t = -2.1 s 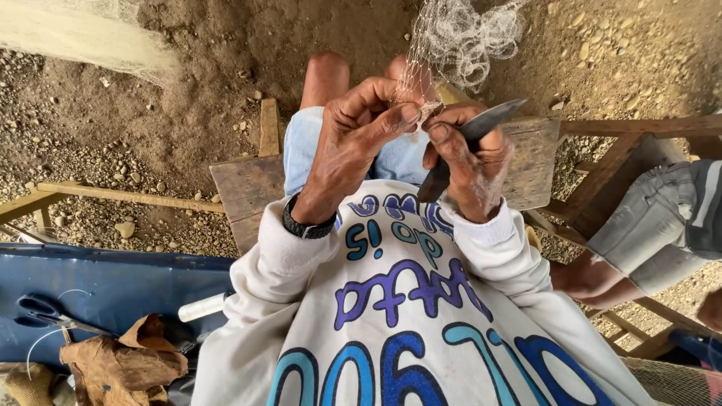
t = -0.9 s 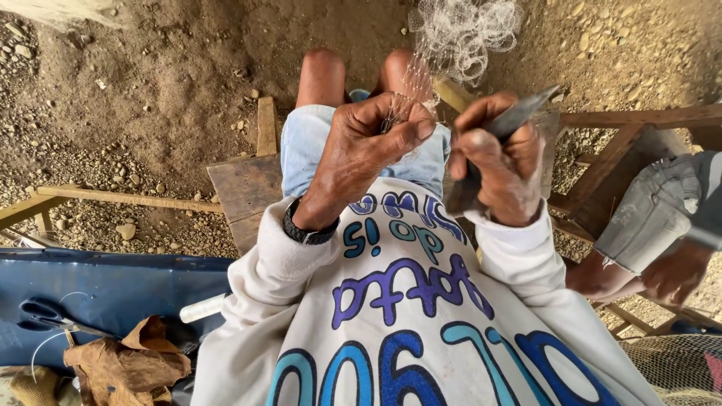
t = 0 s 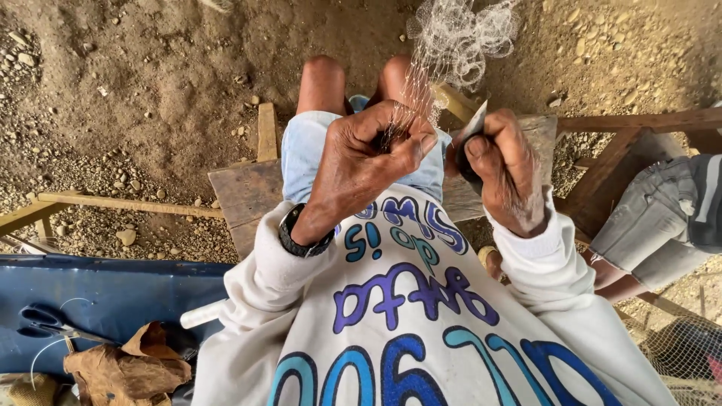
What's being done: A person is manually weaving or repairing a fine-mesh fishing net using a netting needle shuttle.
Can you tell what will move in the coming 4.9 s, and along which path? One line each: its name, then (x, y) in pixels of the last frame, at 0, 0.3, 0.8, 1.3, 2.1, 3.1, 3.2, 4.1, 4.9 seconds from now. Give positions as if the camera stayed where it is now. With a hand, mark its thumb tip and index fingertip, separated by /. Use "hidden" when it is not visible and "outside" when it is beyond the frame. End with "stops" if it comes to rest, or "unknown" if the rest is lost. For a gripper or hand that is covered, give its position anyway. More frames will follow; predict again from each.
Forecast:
dark pointed knife: (470, 138) (466, 126) (458, 126) (455, 135) (454, 136) (454, 139) (454, 142) (477, 133) (466, 131)
fine white mesh fishing net: (422, 73) (423, 72) (418, 74) (418, 76) (416, 78) (416, 79) (417, 79) (398, 69) (406, 73)
left hand: (439, 140)/(428, 144) (434, 138)/(432, 135) (435, 137)/(435, 136) (434, 146)/(430, 144) (433, 147)/(427, 145) (436, 149)/(428, 148) (436, 149)/(429, 148) (424, 132)/(418, 133) (440, 145)/(433, 139)
right hand: (467, 139)/(456, 140) (452, 142)/(457, 127) (458, 137)/(456, 139) (443, 141)/(445, 147) (443, 138)/(433, 150) (449, 139)/(435, 166) (449, 138)/(435, 170) (421, 129)/(432, 113) (434, 151)/(442, 125)

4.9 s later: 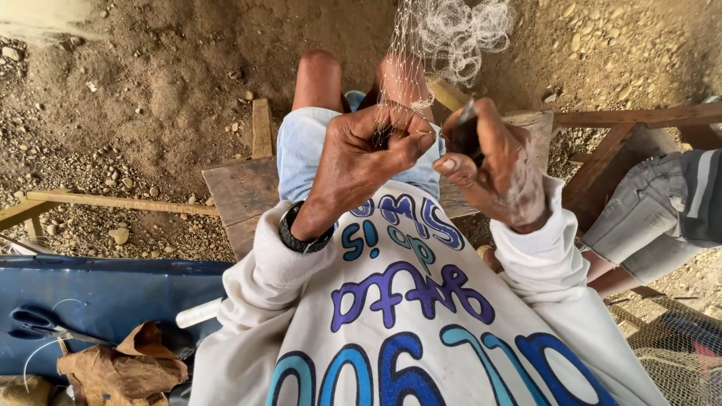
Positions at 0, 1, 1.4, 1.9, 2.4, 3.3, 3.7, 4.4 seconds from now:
dark pointed knife: (464, 130) (454, 139) (451, 142) (446, 144) (443, 147) (449, 125) (467, 119) (453, 134)
fine white mesh fishing net: (404, 70) (407, 75) (408, 75) (403, 77) (400, 78) (383, 66) (378, 68) (387, 73)
left hand: (438, 144)/(431, 138) (431, 150)/(429, 146) (434, 153)/(429, 147) (442, 158)/(440, 150) (430, 159)/(429, 155) (417, 128)/(425, 121) (422, 136)/(421, 115) (430, 149)/(425, 139)
right hand: (432, 150)/(440, 123) (445, 141)/(444, 141) (453, 134)/(447, 158) (437, 136)/(443, 166) (440, 140)/(437, 179) (420, 145)/(415, 143) (425, 141)/(427, 134) (421, 150)/(429, 131)

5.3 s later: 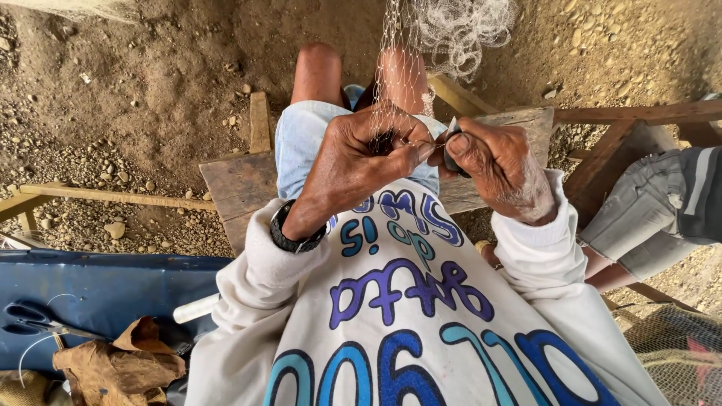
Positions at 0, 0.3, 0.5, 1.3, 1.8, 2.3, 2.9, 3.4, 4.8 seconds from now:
dark pointed knife: (452, 140) (451, 141) (451, 141) (446, 146) (462, 124) (471, 118) (467, 119) (446, 133) (445, 143)
fine white mesh fishing net: (395, 68) (395, 68) (396, 69) (401, 69) (371, 56) (379, 62) (387, 65) (392, 69) (396, 71)
left hand: (429, 151)/(427, 146) (432, 154)/(429, 150) (432, 155)/(430, 148) (434, 150)/(434, 144) (410, 118)/(415, 114) (413, 129)/(416, 127) (426, 143)/(414, 150) (425, 140)/(421, 148) (427, 155)/(433, 142)
right hand: (458, 147)/(458, 153) (443, 142)/(437, 156) (455, 132)/(448, 156) (446, 157)/(436, 192) (430, 132)/(426, 119) (442, 129)/(441, 127) (430, 143)/(433, 128) (440, 143)/(445, 147) (432, 145)/(433, 149)

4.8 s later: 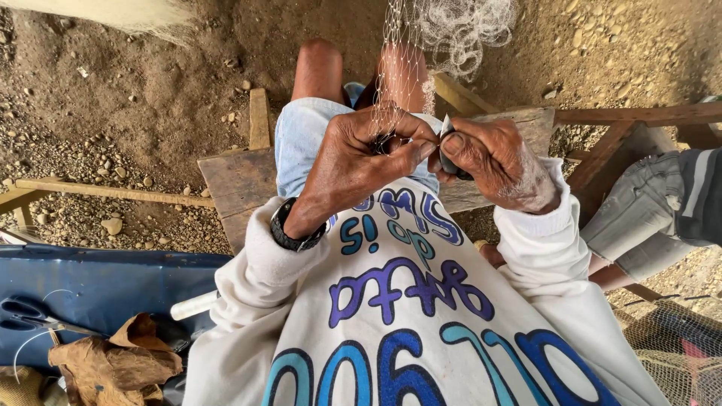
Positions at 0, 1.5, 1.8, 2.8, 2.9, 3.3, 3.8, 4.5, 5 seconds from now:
dark pointed knife: (447, 141) (461, 126) (485, 121) (471, 142) (483, 134) (501, 127) (496, 123) (493, 123) (424, 220)
fine white mesh fishing net: (399, 68) (382, 59) (373, 57) (413, 61) (414, 59) (403, 52) (412, 51) (405, 56) (388, 47)
left hand: (430, 153)/(435, 140) (413, 126)/(427, 116) (409, 131)/(415, 120) (405, 132)/(440, 88) (436, 127)/(444, 102) (432, 107)/(437, 98) (433, 114)/(433, 114) (438, 132)/(428, 134) (420, 120)/(414, 118)
right hand: (434, 143)/(435, 147) (431, 149)/(424, 123) (457, 134)/(451, 120) (435, 130)/(431, 135) (448, 128)/(442, 128) (466, 130)/(456, 130) (456, 124)/(455, 118) (445, 112)/(446, 114) (423, 197)/(404, 208)

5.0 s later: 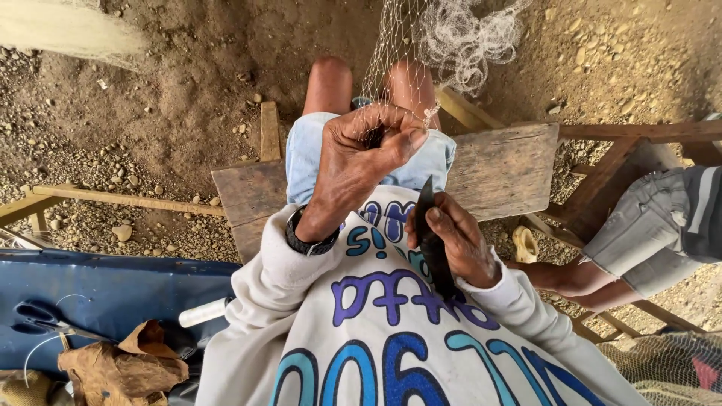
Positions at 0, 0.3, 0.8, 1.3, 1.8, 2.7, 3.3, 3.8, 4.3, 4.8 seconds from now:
dark pointed knife: (430, 231) (474, 192) (469, 144) (465, 146) (465, 153) (463, 157) (511, 154) (479, 138) (496, 132) (463, 142)
fine white mesh fishing net: (398, 68) (409, 72) (418, 77) (421, 80) (421, 82) (420, 85) (401, 71) (408, 75) (407, 79) (411, 81)
left hand: (428, 136)/(422, 134) (434, 154)/(433, 147) (440, 160)/(446, 151) (444, 166)/(447, 161) (437, 171)/(440, 163) (436, 172)/(436, 169) (423, 138)/(423, 136) (428, 142)/(432, 130) (439, 157)/(435, 146) (439, 157)/(442, 148)
right hand: (430, 209)/(411, 219) (488, 182)/(461, 185) (437, 154)/(448, 135) (465, 147)/(456, 157) (458, 154)/(446, 172) (457, 152)/(445, 185) (498, 171)/(466, 171) (439, 148)/(446, 143) (447, 146)/(457, 142) (440, 156)/(459, 114)

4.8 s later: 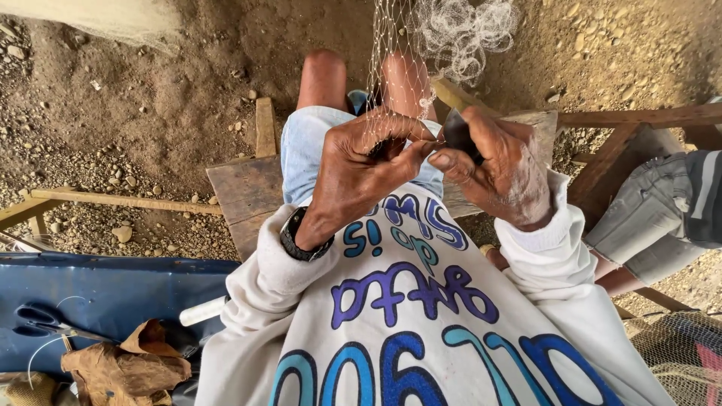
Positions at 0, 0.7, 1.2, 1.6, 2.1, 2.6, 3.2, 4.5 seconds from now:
dark pointed knife: (456, 132) (454, 141) (450, 142) (447, 144) (446, 145) (491, 189) (477, 124) (448, 138)
fine white mesh fishing net: (398, 70) (398, 72) (398, 73) (395, 74) (394, 75) (377, 64) (385, 69) (395, 76)
left hand: (430, 147)/(433, 138) (430, 158)/(429, 149) (430, 160)/(430, 148) (428, 158)/(428, 146) (427, 157)/(425, 148) (407, 130)/(409, 125) (423, 136)/(422, 125) (424, 150)/(430, 145)
right hand: (433, 147)/(451, 104) (442, 137)/(439, 163) (435, 140)/(437, 173) (434, 141)/(441, 176) (433, 138)/(433, 175) (543, 179)/(474, 195) (436, 143)/(442, 143) (452, 148)/(448, 153)

